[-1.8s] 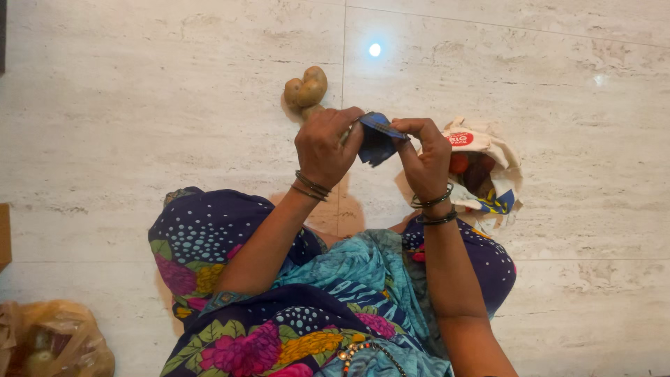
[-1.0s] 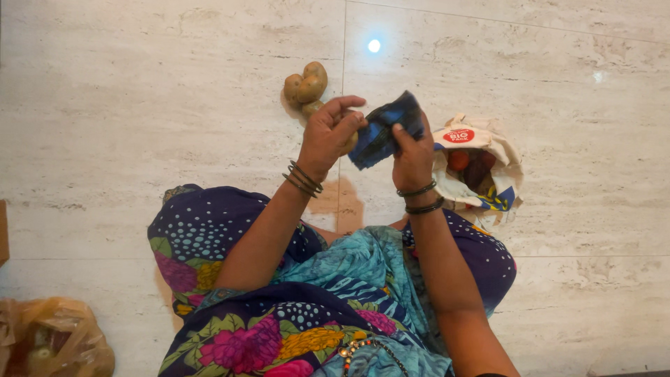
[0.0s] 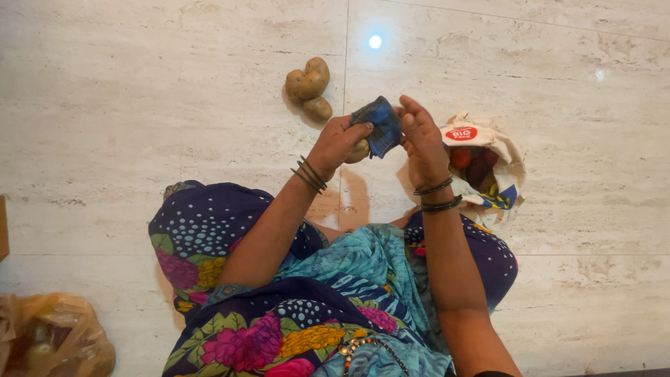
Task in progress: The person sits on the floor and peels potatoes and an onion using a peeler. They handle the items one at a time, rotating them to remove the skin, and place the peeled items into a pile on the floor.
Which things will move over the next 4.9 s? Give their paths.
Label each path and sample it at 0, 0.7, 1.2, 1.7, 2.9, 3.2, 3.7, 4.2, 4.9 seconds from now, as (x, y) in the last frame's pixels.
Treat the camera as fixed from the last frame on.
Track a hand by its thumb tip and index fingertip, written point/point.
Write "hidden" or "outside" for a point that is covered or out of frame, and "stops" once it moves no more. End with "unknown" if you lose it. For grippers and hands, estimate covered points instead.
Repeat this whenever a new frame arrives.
small blue cloth: (379, 125) (387, 117) (390, 122) (373, 120) (380, 139) (391, 121) (347, 132) (346, 132) (362, 136)
oval brown potato: (357, 150) (357, 149) hidden hidden hidden (345, 128) hidden hidden (363, 149)
left hand: (368, 125)/(371, 133) (371, 127)/(374, 111) (374, 124)/(378, 114) (389, 146)/(365, 79) (373, 130)/(375, 138) (331, 104)/(351, 112) (334, 116)/(350, 137) (336, 119)/(348, 139) (352, 132)/(362, 146)
right hand: (410, 117)/(400, 102) (413, 129)/(409, 123) (403, 120)/(403, 109) (392, 130)/(402, 125) (386, 128)/(376, 122) (391, 125)/(397, 106) (357, 144)/(353, 128) (358, 145)/(350, 128) (376, 141)/(365, 128)

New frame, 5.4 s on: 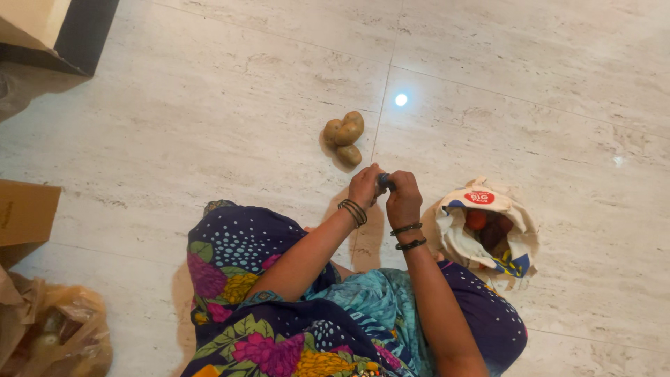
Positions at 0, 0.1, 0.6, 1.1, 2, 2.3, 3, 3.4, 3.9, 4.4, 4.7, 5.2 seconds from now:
small blue cloth: (385, 181) (390, 181) (402, 177) (396, 173) (379, 173) (398, 173) (382, 170) (397, 175) (398, 180) (394, 176) (404, 208) (412, 192)
oval brown potato: (378, 185) (381, 186) (391, 184) (386, 183) (390, 183) (391, 184) (392, 186) (392, 188) (393, 191) (391, 188) (382, 183) (397, 197)
left hand: (375, 162)/(382, 176) (376, 165)/(383, 178) (380, 165)/(394, 178) (374, 158)/(386, 182) (365, 153)/(381, 171) (388, 160)/(392, 179) (369, 151)/(379, 165) (383, 158)/(387, 188) (388, 162)/(393, 182) (380, 156)/(389, 186) (374, 157)/(381, 176) (405, 216)/(395, 182)
right hand: (395, 186)/(390, 178) (397, 183)/(393, 175) (408, 183)/(405, 171) (405, 180)/(401, 168) (389, 187)/(382, 172) (405, 182)/(398, 167) (395, 184)/(385, 170) (406, 179)/(400, 168) (405, 179)/(396, 170) (406, 183)/(396, 169) (417, 216)/(409, 205) (417, 197)/(414, 186)

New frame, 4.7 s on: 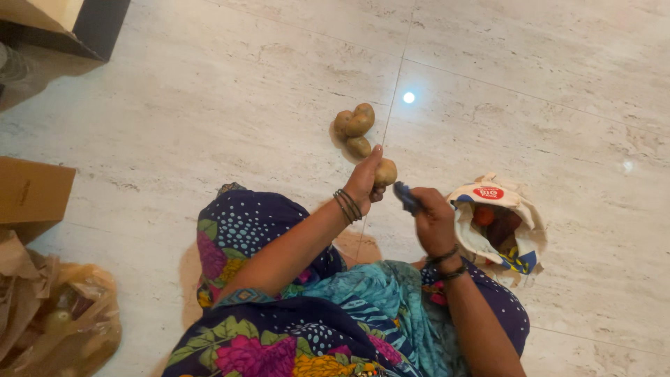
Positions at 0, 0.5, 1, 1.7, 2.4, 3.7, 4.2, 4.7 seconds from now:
small blue cloth: (406, 197) (414, 182) (396, 195) (386, 206) (385, 196) (386, 197) (383, 196) (378, 200)
oval brown potato: (384, 173) (399, 187) (388, 195) (377, 208) (369, 196) (376, 204) (373, 202) (371, 201)
left hand: (378, 146)/(384, 166) (407, 206)/(398, 172) (398, 209)/(390, 188) (388, 220)/(375, 196) (382, 207)/(362, 185) (367, 186)/(378, 202) (362, 182)/(379, 203) (358, 180)/(372, 202)
right hand: (418, 205)/(410, 194) (419, 187)/(417, 176) (409, 202)/(402, 190) (398, 214)/(391, 201) (392, 208)/(386, 195) (391, 205)/(385, 193) (392, 207)/(385, 191) (388, 210)/(383, 194)

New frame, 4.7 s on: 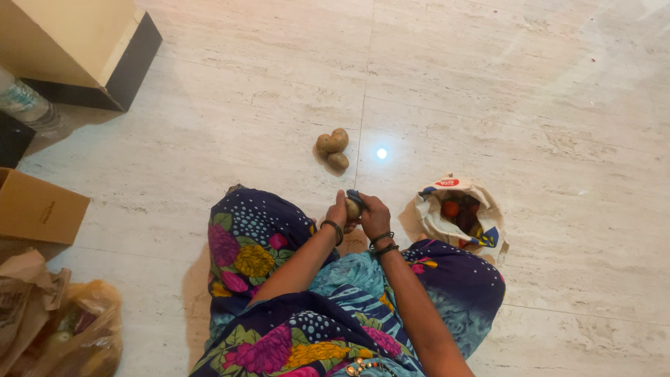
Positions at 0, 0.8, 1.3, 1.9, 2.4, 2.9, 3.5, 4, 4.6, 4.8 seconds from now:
small blue cloth: (356, 198) (348, 206) (347, 204) (358, 200) (357, 200) (358, 199) (365, 197) (368, 198) (370, 201) (368, 193)
left hand: (339, 189)/(353, 210) (329, 189)/(338, 194) (343, 195)/(346, 194) (353, 196)/(354, 193) (363, 211)/(358, 199) (363, 212)/(354, 194) (368, 214)/(363, 195) (366, 212)/(360, 197) (357, 189)/(357, 205) (357, 184)/(357, 210)
right hand: (365, 206)/(359, 192) (358, 213)/(349, 202) (358, 211)/(350, 200) (367, 206)/(359, 193) (368, 206)/(360, 195) (371, 203)/(361, 192) (372, 204)/(368, 193) stops

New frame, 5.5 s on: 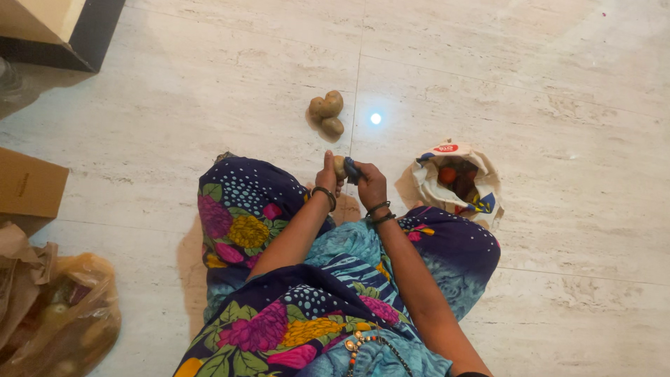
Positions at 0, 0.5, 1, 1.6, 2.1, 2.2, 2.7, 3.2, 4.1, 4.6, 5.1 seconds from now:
small blue cloth: (352, 170) (345, 171) (342, 170) (340, 171) (344, 170) (340, 170) (338, 166) (342, 166) (368, 161) (510, 167) (457, 175)
oval brown potato: (339, 165) (335, 166) (331, 167) hidden hidden hidden hidden hidden (324, 153) (315, 133) (313, 131)
left hand: (327, 150)/(341, 176) (323, 153)/(339, 176) (319, 157)/(339, 173) (329, 162)/(339, 170) (332, 155)/(344, 163) (328, 156)/(341, 160) (326, 154)/(334, 154) (332, 148)/(341, 156) (334, 149)/(321, 148) (326, 136)/(308, 128) (333, 148)/(309, 137)
right hand: (362, 176)/(354, 164) (357, 181)/(348, 166) (353, 181)/(346, 167) (351, 178)/(343, 168) (354, 178)/(347, 167) (352, 180)/(342, 169) (345, 177)/(338, 165) (351, 176)/(346, 162) (373, 171)/(374, 155) (507, 176)/(514, 159) (450, 168)/(453, 164)

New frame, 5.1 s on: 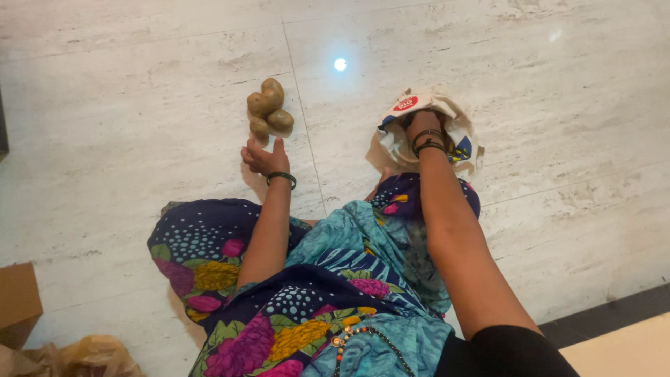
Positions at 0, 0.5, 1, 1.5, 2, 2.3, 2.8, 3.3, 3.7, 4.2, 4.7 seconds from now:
small blue cloth: (411, 137) (362, 160) (316, 182) (303, 183) (298, 177) (295, 177) (308, 171) (306, 170) (304, 167) (302, 173) (310, 170)
small brown potato: hidden hidden (319, 199) (310, 194) (305, 189) (307, 186) (311, 180) (308, 182) stops
left hand: (279, 139)/(249, 137) (332, 206)/(324, 190) (313, 185)/(321, 180) (291, 172)/(311, 181) (286, 170)/(305, 175) (282, 170)/(303, 176) (294, 169)/(315, 182) (290, 168)/(307, 172) (296, 173)/(303, 167) (314, 181)/(310, 172) (293, 163)/(306, 187)
right hand: (409, 122)/(411, 117) (390, 108)/(397, 102) (317, 186)/(316, 179) (313, 188)/(305, 177) (310, 186)/(302, 176) (307, 183)/(298, 173) (313, 177)/(305, 168) (315, 174)/(302, 164) (314, 172)/(303, 162) (310, 177)/(301, 168) (316, 174)/(305, 166)

